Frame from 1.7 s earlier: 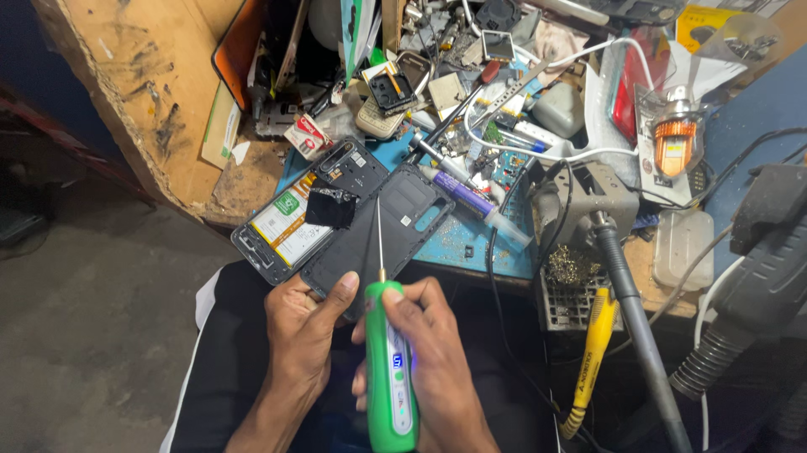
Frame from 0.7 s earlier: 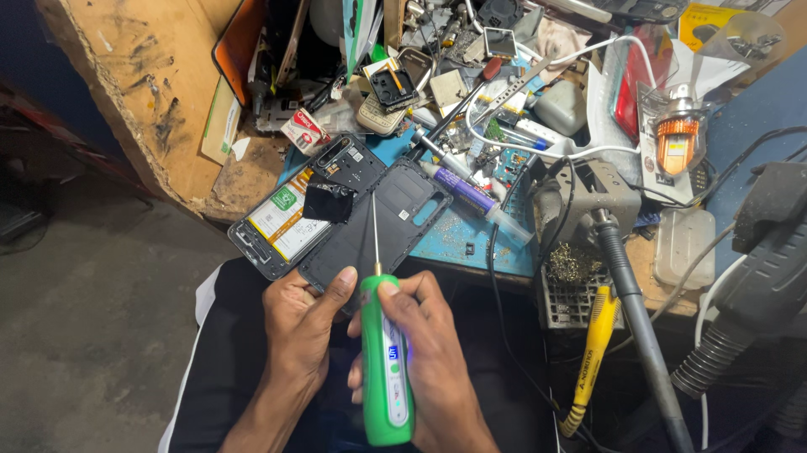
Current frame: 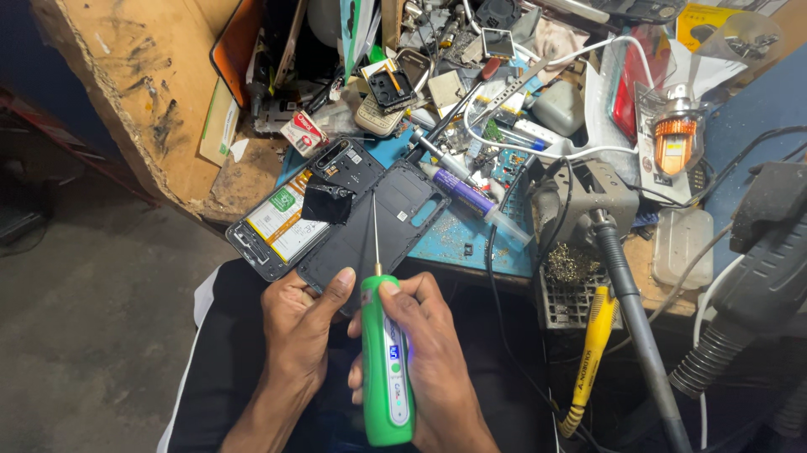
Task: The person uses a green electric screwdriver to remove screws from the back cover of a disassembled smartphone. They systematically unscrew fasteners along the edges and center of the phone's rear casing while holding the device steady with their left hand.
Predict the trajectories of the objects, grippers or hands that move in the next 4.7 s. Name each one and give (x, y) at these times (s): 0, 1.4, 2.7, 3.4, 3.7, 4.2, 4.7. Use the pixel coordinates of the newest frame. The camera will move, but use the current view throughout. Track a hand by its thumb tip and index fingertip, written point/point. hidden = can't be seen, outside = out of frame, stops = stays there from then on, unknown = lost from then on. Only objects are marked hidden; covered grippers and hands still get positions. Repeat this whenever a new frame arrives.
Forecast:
green electric screwdriver: (386, 359) (386, 350) (394, 342) (397, 331) (398, 329) (406, 316) (402, 314)
right hand: (393, 283)/(384, 297) (398, 273)/(391, 290) (404, 266)/(397, 284) (410, 261)/(394, 281) (410, 259)/(394, 278) (417, 246)/(403, 264) (414, 245)/(400, 263)

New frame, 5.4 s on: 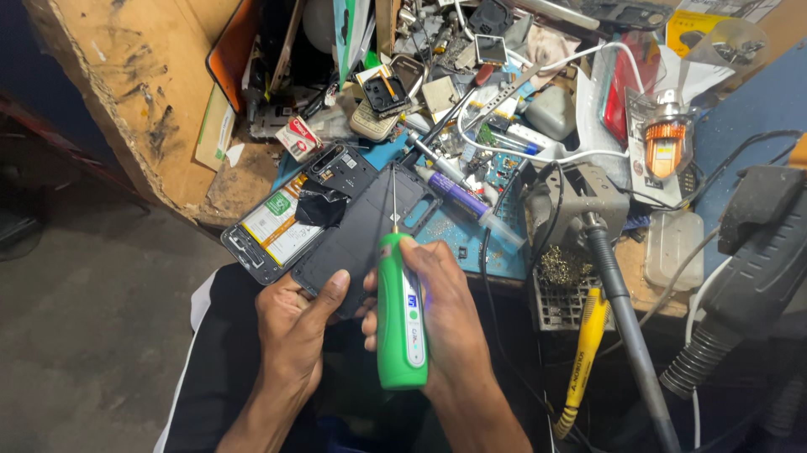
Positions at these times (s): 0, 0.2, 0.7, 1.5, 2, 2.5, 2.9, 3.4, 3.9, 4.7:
green electric screwdriver: (401, 311) (397, 320) (397, 323) (397, 334) (392, 353) (390, 360) (375, 381) (375, 381) (374, 390) (378, 379)
right hand: (413, 243)/(404, 262) (409, 245)/(398, 265) (410, 245)/(397, 263) (407, 259)/(393, 277) (394, 276)/(390, 293) (393, 284)/(388, 303) (377, 306)/(372, 321) (374, 309)/(372, 321) (372, 314)/(370, 326) (378, 306)/(377, 319)

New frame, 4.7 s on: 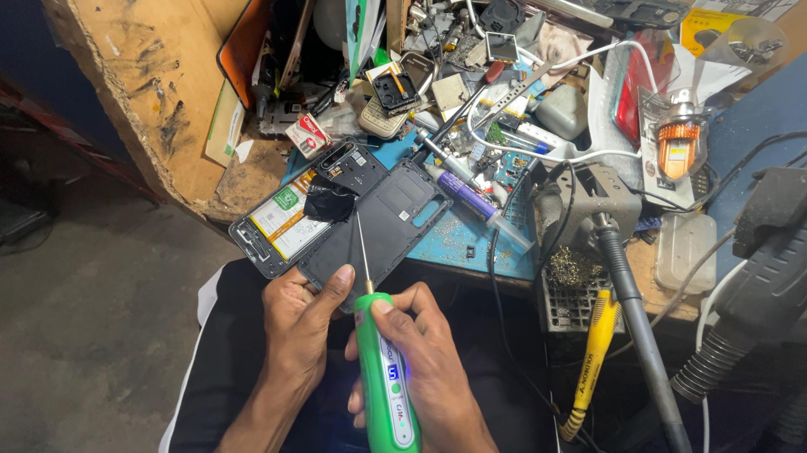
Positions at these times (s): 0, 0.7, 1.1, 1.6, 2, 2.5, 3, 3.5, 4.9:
left hand: (349, 272)/(351, 266) (350, 273)/(350, 265) (350, 272)/(350, 264) (348, 273)/(350, 263) (348, 273)/(346, 263) (350, 269)/(350, 266) (347, 273)/(347, 262) (348, 272)/(348, 258) (282, 306)/(303, 321)
right hand: (385, 303)/(383, 316) (385, 300)/(383, 313) (381, 303)/(378, 315) (387, 297)/(384, 312) (384, 299)/(380, 312) (384, 299)/(382, 314) (385, 293)/(382, 308) (388, 300)/(387, 313) (389, 312)/(398, 306)

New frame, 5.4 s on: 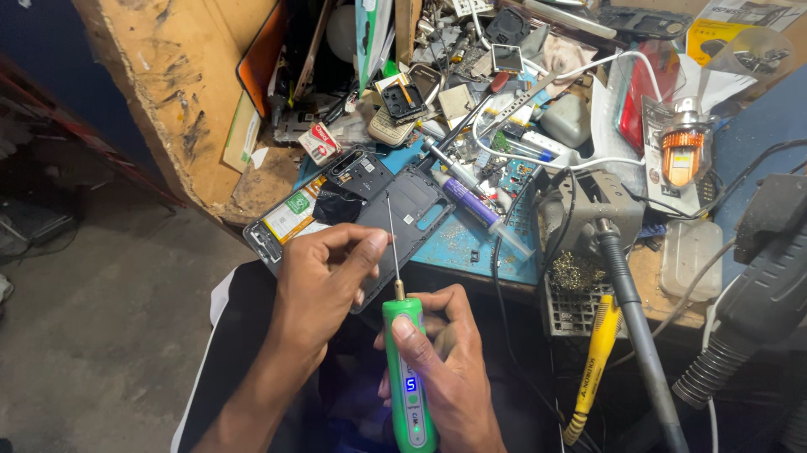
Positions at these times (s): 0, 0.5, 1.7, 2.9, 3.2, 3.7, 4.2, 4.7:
green electric screwdriver: (409, 379) (409, 379) (419, 381) (423, 388) (429, 382) (431, 382) (434, 375) (411, 366)
left hand: (384, 238)/(390, 242) (385, 196)/(387, 203) (373, 164)/(384, 176) (331, 94)/(341, 125) (363, 139)/(365, 159) (324, 137)/(293, 67) (321, 273)/(325, 309) (349, 263)/(356, 275)
right hand: (400, 321)/(408, 309) (399, 325)/(411, 308) (408, 326)/(420, 311) (418, 331)/(424, 317) (427, 322)/(431, 312) (431, 321)/(434, 313) (440, 312)/(435, 313) (405, 300)/(403, 307)

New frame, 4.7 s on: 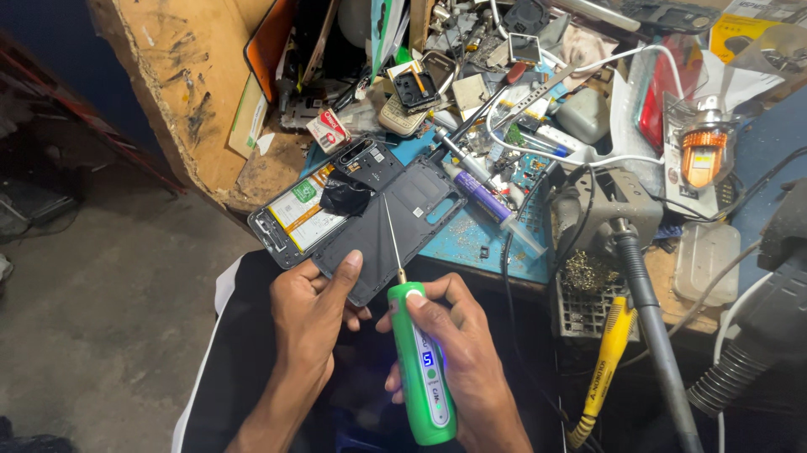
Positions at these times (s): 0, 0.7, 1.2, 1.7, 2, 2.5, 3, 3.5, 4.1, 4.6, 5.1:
green electric screwdriver: (420, 362) (415, 362) (409, 359) (407, 358) (412, 349) (416, 345) (426, 325) (430, 310) (445, 345) (446, 372) (457, 384)
black phone back cover: (387, 233) (385, 233) (384, 231) (383, 231) (385, 231) (387, 231) (387, 232) (387, 230) (375, 236) (376, 233) (365, 231)
purple flux paste syringe: (494, 205) (494, 205) (494, 205) (494, 205) (494, 205) (494, 205) (494, 205) (494, 205) (482, 213) (457, 221) (453, 223)
left hand: (358, 256)/(364, 267) (359, 259)/(362, 265) (358, 257)/(362, 265) (357, 256)/(361, 268) (358, 257)/(361, 266) (360, 258)/(364, 268) (359, 259)/(363, 271) (359, 258)/(363, 269) (360, 269)/(366, 276) stops
right hand: (416, 296)/(413, 302) (410, 294)/(410, 302) (406, 287)/(407, 299) (404, 285)/(405, 297) (410, 278)/(409, 291) (414, 276)/(415, 289) (429, 256)/(426, 271) (438, 246)/(429, 259) (456, 280)/(445, 289) (453, 311)/(454, 307) (479, 318)/(453, 315)

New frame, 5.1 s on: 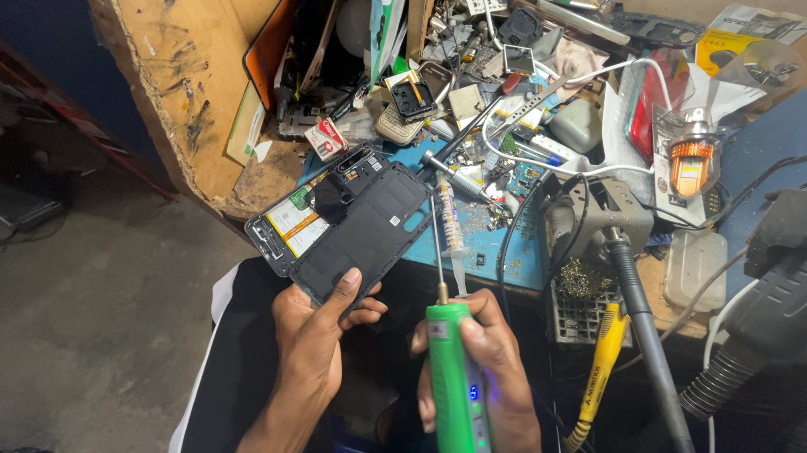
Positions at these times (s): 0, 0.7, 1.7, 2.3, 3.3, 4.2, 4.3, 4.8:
green electric screwdriver: (456, 385) (458, 364) (434, 406) (426, 425) (427, 396) (439, 399) (438, 396) (436, 390)
purple flux paste syringe: (451, 226) (463, 221) (478, 220) stops
right hand: (477, 320)/(451, 317) (453, 316)/(475, 303) (427, 351)/(434, 326) (430, 362)/(423, 356) (463, 360)/(421, 309) (455, 358)/(427, 319) (453, 358)/(426, 319) (460, 350)/(428, 310)

